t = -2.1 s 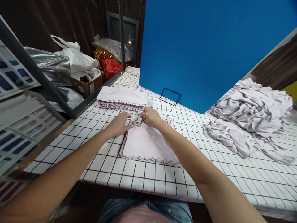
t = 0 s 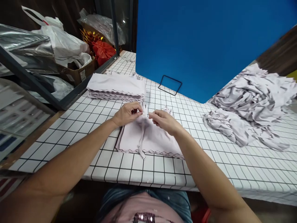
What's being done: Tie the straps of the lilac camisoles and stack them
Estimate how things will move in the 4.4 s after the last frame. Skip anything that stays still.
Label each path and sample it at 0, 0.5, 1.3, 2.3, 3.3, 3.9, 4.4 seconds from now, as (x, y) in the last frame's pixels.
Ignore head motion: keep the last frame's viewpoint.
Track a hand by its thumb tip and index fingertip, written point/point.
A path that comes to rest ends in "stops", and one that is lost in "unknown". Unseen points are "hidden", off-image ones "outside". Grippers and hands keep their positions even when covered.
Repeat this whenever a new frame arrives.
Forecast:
stack of lilac camisoles: (147, 138) (147, 136) (148, 135) (148, 137) (147, 139) (147, 138) (155, 135)
left hand: (142, 113)/(142, 114) (138, 110)/(139, 111) (137, 109)/(138, 107) (145, 125)/(142, 125) (143, 124)/(143, 125) (145, 125)/(141, 126) (139, 121)/(137, 117)
right hand: (147, 115)/(152, 122) (153, 142)/(151, 146) (152, 129)/(152, 128) (148, 118)/(150, 119) (148, 121)/(150, 123) (149, 116)/(150, 115) (189, 143)/(188, 141)

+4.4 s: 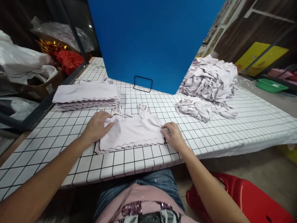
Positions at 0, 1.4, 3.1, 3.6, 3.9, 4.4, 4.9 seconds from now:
stack of lilac camisoles: (132, 131) (133, 131) (56, 34) (62, 40) (84, 82) (83, 84) (82, 82)
left hand: (115, 123)/(114, 119) (113, 137)/(106, 137) (21, 30)/(22, 29) (30, 36)/(36, 40) (63, 83)/(64, 83) (60, 89)/(61, 88) (62, 78)/(62, 76)
right hand: (163, 130)/(162, 129) (156, 133)/(161, 135) (93, 32)/(92, 33) (95, 40)/(95, 42) (109, 85)/(109, 84) (110, 88)/(110, 89) (102, 79)/(106, 76)

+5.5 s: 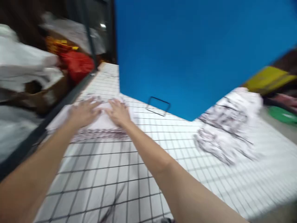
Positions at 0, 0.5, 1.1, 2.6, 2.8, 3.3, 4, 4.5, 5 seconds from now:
stack of lilac camisoles: (97, 117) (105, 118) (105, 118) (105, 118) (105, 118) (105, 118) (103, 117) (106, 120) (106, 120)
lilac camisole: hidden hidden (169, 161) (159, 194) (151, 185) (151, 187) (151, 187) (152, 184) (169, 174)
small bunch of crumpled lilac camisoles: (217, 144) (237, 152) (221, 143) (212, 147) (222, 150) stops
right hand: (106, 107)/(109, 101) (204, 148)/(202, 145) (206, 141)/(210, 136) (208, 145)/(205, 138) (178, 158)/(174, 148) (149, 131)/(148, 121) (132, 113)/(132, 111) (192, 153)/(190, 145) (183, 160)/(180, 157)

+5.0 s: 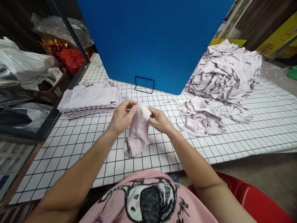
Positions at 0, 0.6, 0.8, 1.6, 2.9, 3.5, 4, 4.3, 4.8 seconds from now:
lilac camisole: (138, 130) (147, 116) (151, 136) (154, 133) (141, 134) (148, 128) (154, 128) (153, 129) (139, 121)
left hand: (141, 109)/(138, 108) (119, 117)/(118, 123) (131, 125)/(127, 124) (146, 127)/(145, 130) (139, 138)/(135, 137) (123, 117)/(121, 119) (142, 133)/(146, 131) (132, 129)/(133, 131) (105, 103)/(101, 109)
right hand: (146, 118)/(145, 116) (170, 104)/(173, 106) (166, 119)/(166, 120) (156, 125)/(156, 125) (154, 134)/(156, 131) (171, 114)/(173, 116) (166, 111)/(167, 111) (181, 114)/(174, 116) (185, 122)/(183, 128)

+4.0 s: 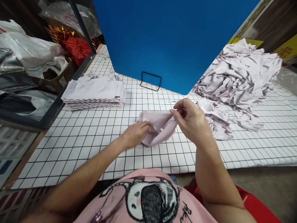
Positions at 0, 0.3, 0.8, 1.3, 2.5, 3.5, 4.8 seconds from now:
lilac camisole: (158, 127) (158, 127) (147, 118) (158, 81) (154, 115) (156, 54) (144, 133)
left hand: (144, 131)/(149, 130) (135, 126)/(136, 128) (110, 97)/(105, 103) (102, 66)/(96, 64) (170, 84)/(162, 92) (95, 8)/(95, 13) (116, 135)/(117, 128)
right hand: (174, 111)/(175, 111) (188, 116)/(180, 117) (193, 125)/(190, 131) (224, 85)/(231, 82) (158, 112)/(155, 88) (219, 49)/(217, 53) (172, 139)/(172, 132)

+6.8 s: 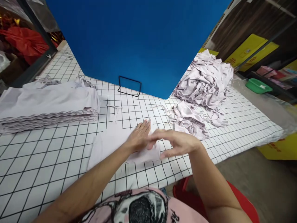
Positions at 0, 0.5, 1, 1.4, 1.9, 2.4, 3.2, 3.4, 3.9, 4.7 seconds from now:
lilac camisole: (121, 144) (122, 145) (122, 146) (124, 146) (131, 146) (128, 145) (128, 144) (127, 145) (126, 145) (125, 145)
left hand: (152, 137)/(153, 124) (152, 137)/(152, 127) (153, 137)/(153, 126) (153, 137)/(153, 126) (151, 135)/(153, 127) (146, 138)/(145, 133) (140, 141)/(136, 138) (138, 141)/(136, 138) (140, 137)/(137, 141) (141, 138)/(135, 142)
right hand: (162, 154)/(147, 139) (145, 128)/(150, 130) (162, 162)/(158, 168) (172, 168)/(165, 170) (166, 146)/(163, 148) (153, 126)/(155, 130) (144, 131)/(144, 134) (144, 131)/(145, 134) (142, 135)/(143, 137) (141, 134)/(142, 137)

